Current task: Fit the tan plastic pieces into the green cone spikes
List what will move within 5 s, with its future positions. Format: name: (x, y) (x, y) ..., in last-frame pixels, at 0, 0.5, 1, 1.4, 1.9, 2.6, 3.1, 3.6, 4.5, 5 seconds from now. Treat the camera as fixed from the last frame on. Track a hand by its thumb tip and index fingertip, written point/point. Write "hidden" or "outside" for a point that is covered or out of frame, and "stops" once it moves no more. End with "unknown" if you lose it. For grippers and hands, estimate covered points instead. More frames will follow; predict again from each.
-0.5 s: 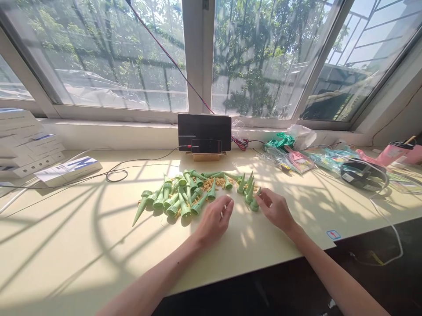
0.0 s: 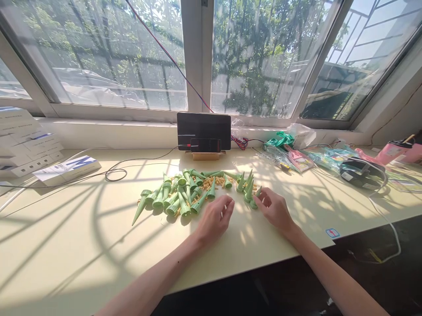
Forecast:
green cone spike: (199, 203) (199, 203) (199, 203) (199, 203) (199, 203) (199, 203) (199, 203) (199, 203) (207, 193) (212, 186)
left hand: (232, 204)/(233, 209) (225, 200)/(228, 211) (228, 208)/(230, 223) (231, 208)/(230, 224) (233, 209)/(229, 226) (233, 208)/(227, 226) (233, 208)/(226, 225) (228, 202)/(226, 217) (213, 186)/(214, 192) (213, 183)/(210, 187)
right hand: (255, 197)/(258, 196) (244, 201)/(244, 203) (214, 192)/(211, 195) (213, 198)/(210, 198) (212, 201)/(207, 199) (214, 198)/(212, 197) (214, 196)/(210, 193) (215, 191)/(212, 189) (217, 191)/(215, 188) (218, 192)/(215, 190)

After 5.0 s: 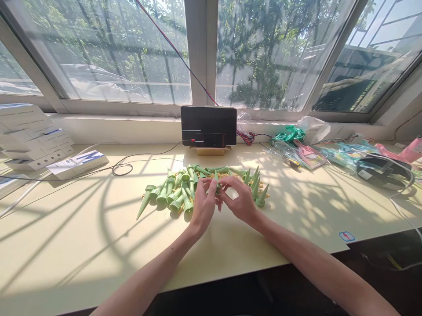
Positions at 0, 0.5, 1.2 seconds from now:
right hand: (222, 189)/(218, 186) (219, 190)/(222, 179) (220, 187)/(222, 176)

